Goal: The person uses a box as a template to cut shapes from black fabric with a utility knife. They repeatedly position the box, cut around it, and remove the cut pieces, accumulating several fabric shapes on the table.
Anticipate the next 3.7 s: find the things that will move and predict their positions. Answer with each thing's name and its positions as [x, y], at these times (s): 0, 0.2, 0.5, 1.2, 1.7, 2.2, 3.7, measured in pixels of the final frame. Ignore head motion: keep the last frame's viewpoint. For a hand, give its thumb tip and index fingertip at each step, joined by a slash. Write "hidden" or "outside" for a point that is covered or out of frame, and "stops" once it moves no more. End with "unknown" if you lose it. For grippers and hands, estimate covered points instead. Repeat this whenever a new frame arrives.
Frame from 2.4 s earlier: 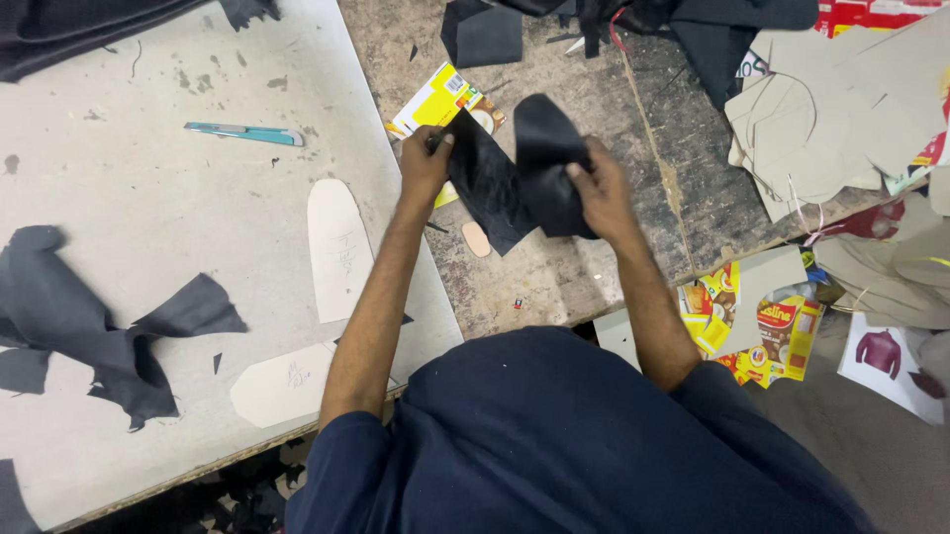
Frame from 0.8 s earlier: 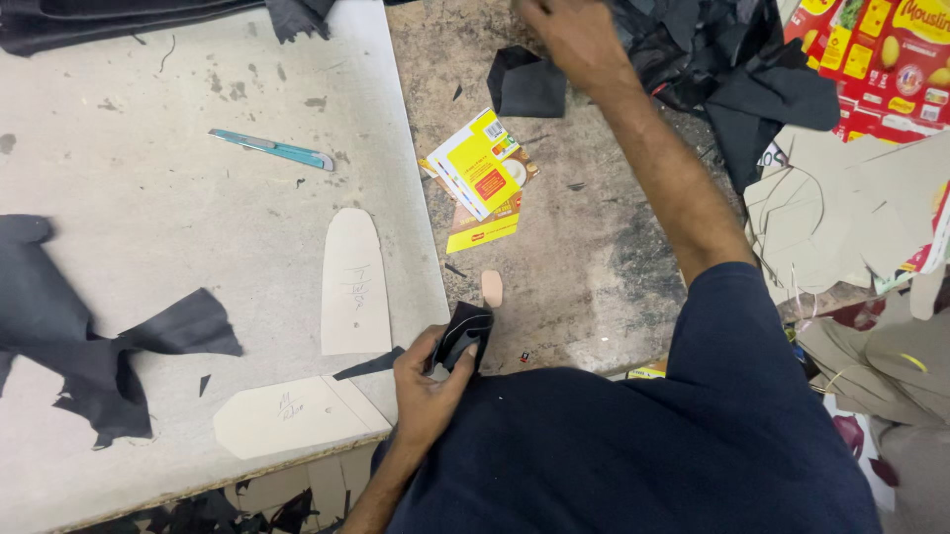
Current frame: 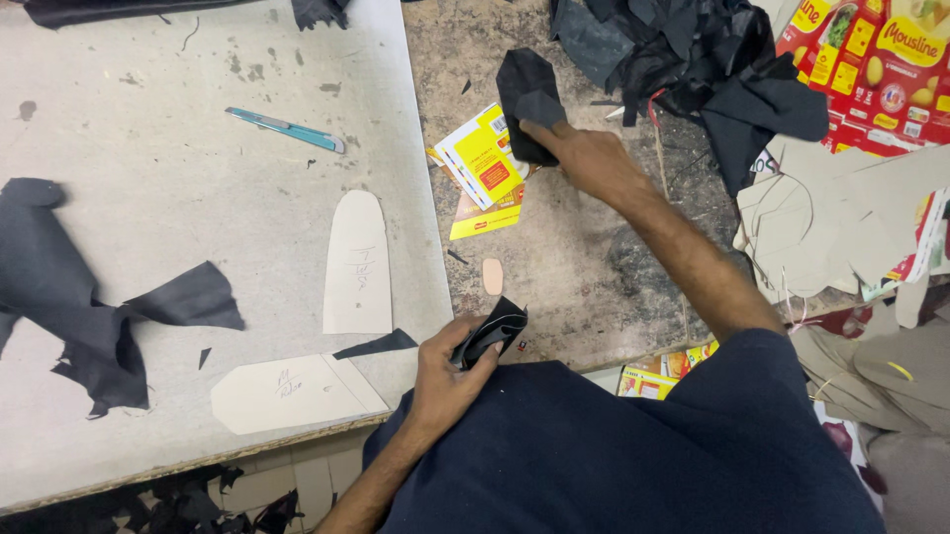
bundle of cut black leather pieces: [491, 332] [502, 342] [514, 354] [507, 314] [428, 245] [494, 237] [543, 176]
rounded black leather piece: [537, 113] [593, 108] hidden hidden hidden hidden hidden
angular black leather piece: [525, 89] [525, 89] [532, 105] [562, 94] hidden hidden hidden
large folded black leather sheet: [156, 7] [156, 7] [156, 7] [156, 7] [156, 7] [156, 7] outside
left hand: [498, 347]/[497, 322] [508, 358]/[510, 332] [517, 371]/[518, 347] [482, 304]/[478, 289] [382, 232]/[386, 226] [479, 153]/[458, 122] [311, 28]/[319, 14]
right hand: [562, 155]/[540, 123] [596, 102]/[600, 71] [530, 126]/[530, 91] [566, 75]/[586, 66] [422, 312]/[425, 258] [495, 237]/[502, 211] [544, 176]/[554, 151]

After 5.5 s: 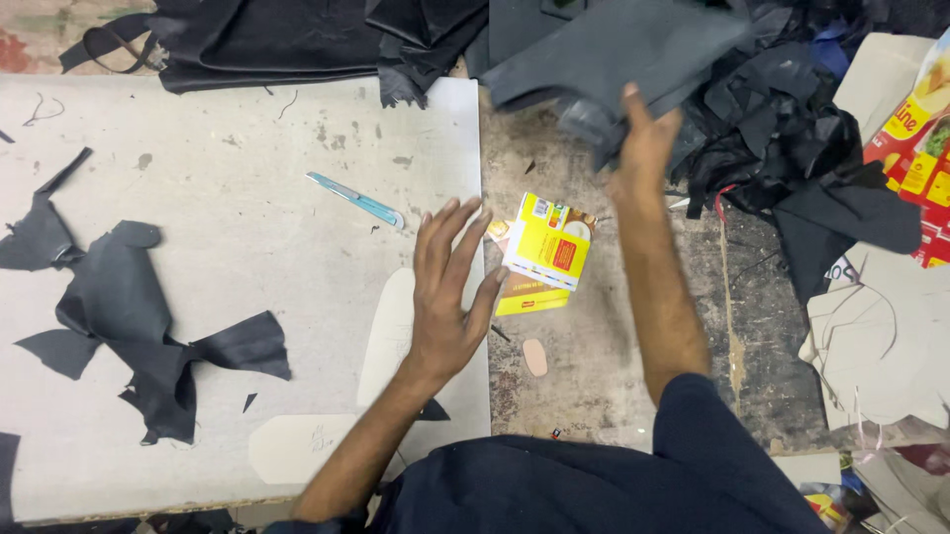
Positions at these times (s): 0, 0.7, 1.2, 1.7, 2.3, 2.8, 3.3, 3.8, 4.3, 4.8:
irregular black leather offcut: [131, 314] [131, 314] [131, 317] [164, 403] [143, 440] [163, 425] [201, 388] [167, 400] [224, 407] [222, 438]
black leather scrap with thin tail: [37, 233] [37, 233] [37, 233] [37, 233] [37, 233] [37, 233] [37, 233] [37, 233] [37, 233] [250, 336]
angular cardboard pattern: [309, 448] [309, 448] [309, 448] [307, 489] outside stops
dark grey leather panel: [616, 56] [569, 7] [558, 72] [558, 72] hidden hidden hidden hidden hidden hidden
left hand: [496, 269]/[476, 213] [449, 369]/[438, 330] [166, 410]/[133, 407] [248, 494]/[249, 480] [104, 441]/[100, 418] [122, 394]/[122, 382] [148, 346]/[149, 336] [294, 376]/[292, 372] [335, 391]/[337, 368] [173, 370]/[186, 363]
right hand: [626, 88]/[652, 68] [521, 40]/outside [430, 404]/[406, 391] [361, 504]/[341, 466] [200, 427]/[218, 409] [253, 398]/[269, 390] [290, 372]/[298, 358] [282, 426]/[319, 434] [331, 495]/[342, 444] [210, 400]/[222, 369]

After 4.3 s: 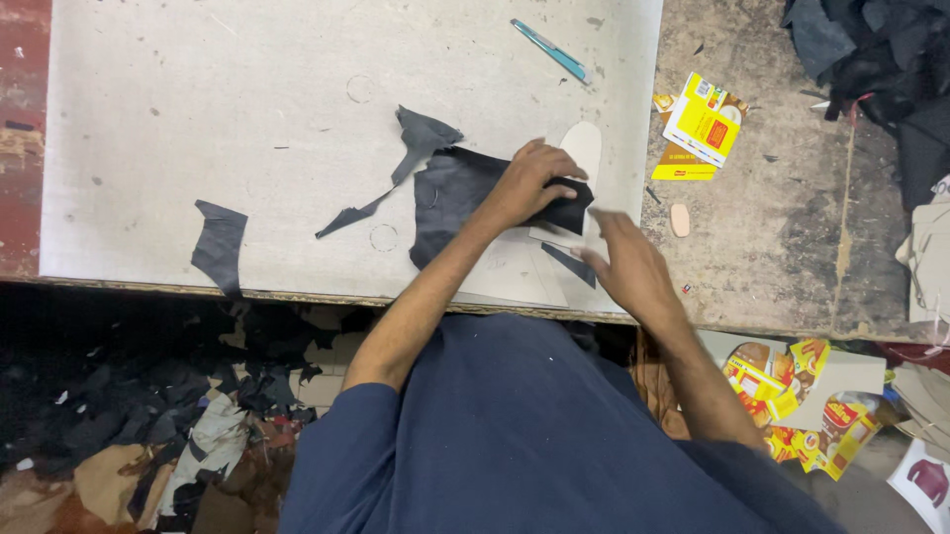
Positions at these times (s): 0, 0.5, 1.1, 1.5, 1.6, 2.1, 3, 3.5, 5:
irregular black leather offcut: [468, 193] [477, 210] [523, 233] [582, 226] [618, 251] [730, 327] hidden hidden hidden
black leather scrap with thin tail: [420, 136] [458, 169] [269, 76] [237, 97] [237, 97] [237, 97] [263, 252] [275, 321] hidden
narrow black leather scrap: hidden hidden [435, 294] [472, 296] [546, 231] [354, 42] hidden hidden hidden
rounded cardboard pattern: [579, 163] [579, 163] [579, 163] [579, 163] [579, 163] [579, 163] [579, 163] [579, 163] [656, 216]
angular cardboard pattern: [512, 274] [512, 274] [512, 274] [512, 274] [512, 274] [512, 274] [512, 274] [512, 274] [630, 148]
left hand: [563, 191]/[570, 169] [449, 144]/[456, 142] [231, 43]/[205, 29] [547, 264]/[537, 186] [544, 242]/[554, 207] [322, 85]/[331, 57] unknown
right hand: [579, 255]/[592, 216] [470, 177]/[479, 155] [553, 184]/[549, 198] [622, 181]/[598, 190] [668, 191]/[642, 201] [755, 287]/[750, 302] [855, 41]/[885, 6] [704, 120]/[702, 98] [724, 204]/[721, 188]

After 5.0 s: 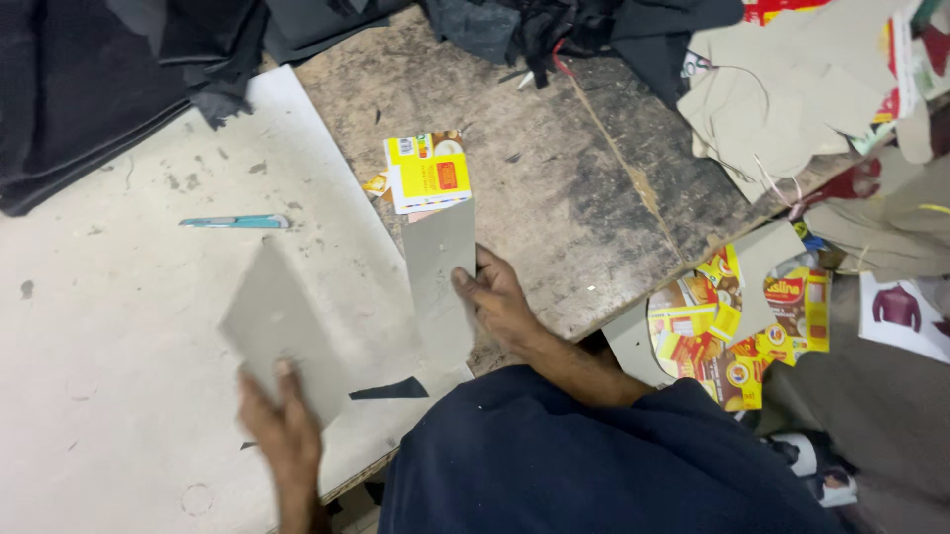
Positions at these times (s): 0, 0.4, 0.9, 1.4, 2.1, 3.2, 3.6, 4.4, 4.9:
long black leather hide: [668, 30] hidden hidden hidden hidden [669, 75] [662, 20] [484, 182] [489, 178]
rounded cardboard pattern: [442, 289] [708, 290] [710, 306] stops
left hand: [282, 361]/[280, 360] [551, 366]/[545, 302] [575, 484]/[570, 474] outside outside outside [398, 288]/[398, 311] [429, 201]/[368, 187] [426, 154]/[381, 152]
right hand: [451, 278]/[444, 259] [739, 292]/[800, 291] [692, 355]/[717, 343] [677, 357]/[701, 339] [547, 377]/[565, 354] [642, 120]/[653, 76] [618, 21]/outside [531, 256]/[513, 245] [522, 218]/[533, 221]

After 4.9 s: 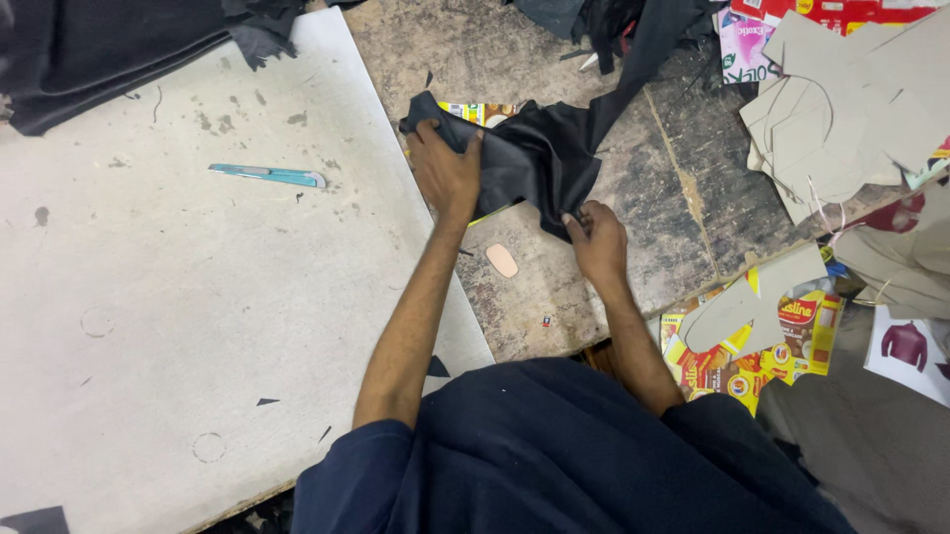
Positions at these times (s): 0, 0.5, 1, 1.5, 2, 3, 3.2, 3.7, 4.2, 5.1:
square yellow box template: [475, 116] [475, 116] [475, 116] [475, 116] [475, 116] [475, 116] [475, 116] [475, 116] [475, 116] [355, 146]
long black leather hide: [527, 160] [601, 239] [469, 208] [72, 378] [58, 388] [104, 407] [98, 404] [115, 409] [68, 436] outside
left hand: [478, 132]/[430, 123] [503, 219]/[528, 208] [264, 181]/[260, 156] outside [58, 462]/outside [90, 445]/outside [210, 425]/[145, 386] [332, 429]/[298, 346] [296, 451]/[289, 374] outside
right hand: [565, 213]/[575, 217] [694, 288]/[679, 216] [617, 277]/[618, 227] [255, 466]/[242, 456] [342, 250]/[324, 230] [388, 304]/[394, 276] [413, 323]/[414, 283] [447, 333]/[452, 317] [459, 287]/[459, 277] [339, 207]/[342, 148]

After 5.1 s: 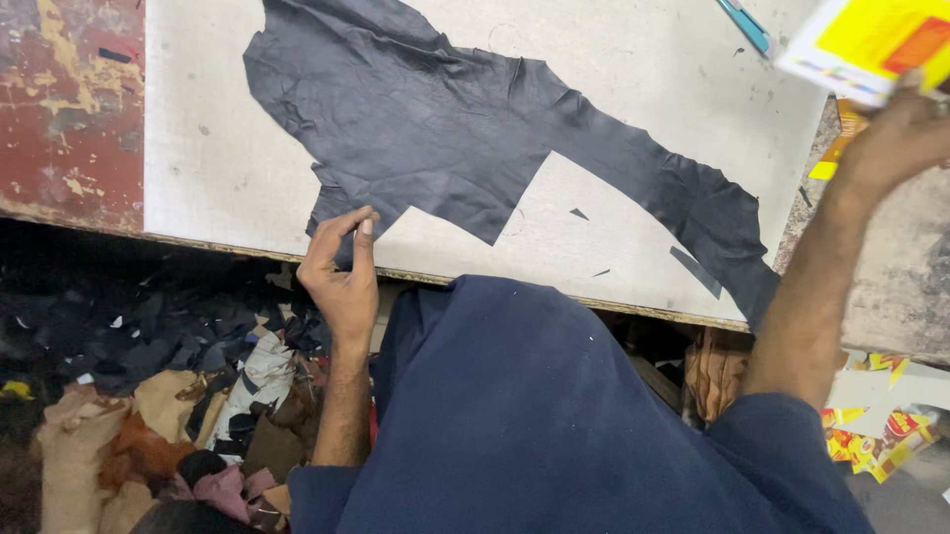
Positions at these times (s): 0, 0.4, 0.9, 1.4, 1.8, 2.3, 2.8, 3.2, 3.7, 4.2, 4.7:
teal utility knife: [745, 25] [745, 25] [745, 25] [745, 25] [745, 25] [745, 25] [737, 9] [725, 49] [467, 225] [466, 220] [590, 227]
square yellow box template: [876, 37] [478, 176] [473, 179] [476, 180] [476, 181] [477, 169] [488, 175] [482, 179] [485, 168] [489, 156] [487, 172]
left hand: [366, 223]/[367, 208] [426, 217]/[418, 192] [427, 215]/[427, 195] [429, 215]/[429, 196] [414, 206]/[421, 184] [502, 217]/[514, 174] [482, 181]/[494, 167] [454, 184]/[499, 150] [453, 181]/[494, 148] [457, 175]/[497, 150] [484, 163]/[496, 146]
right hand: [861, 84]/[942, 30] [514, 167]/[511, 134] [512, 180]/[518, 157] [516, 211]/[522, 180] [518, 212]/[525, 181] [573, 162]/[564, 137] [708, 49]/outside [724, 64]/[735, 41] [473, 233]/[453, 211] [462, 216]/[441, 197] [609, 238]/[590, 219]

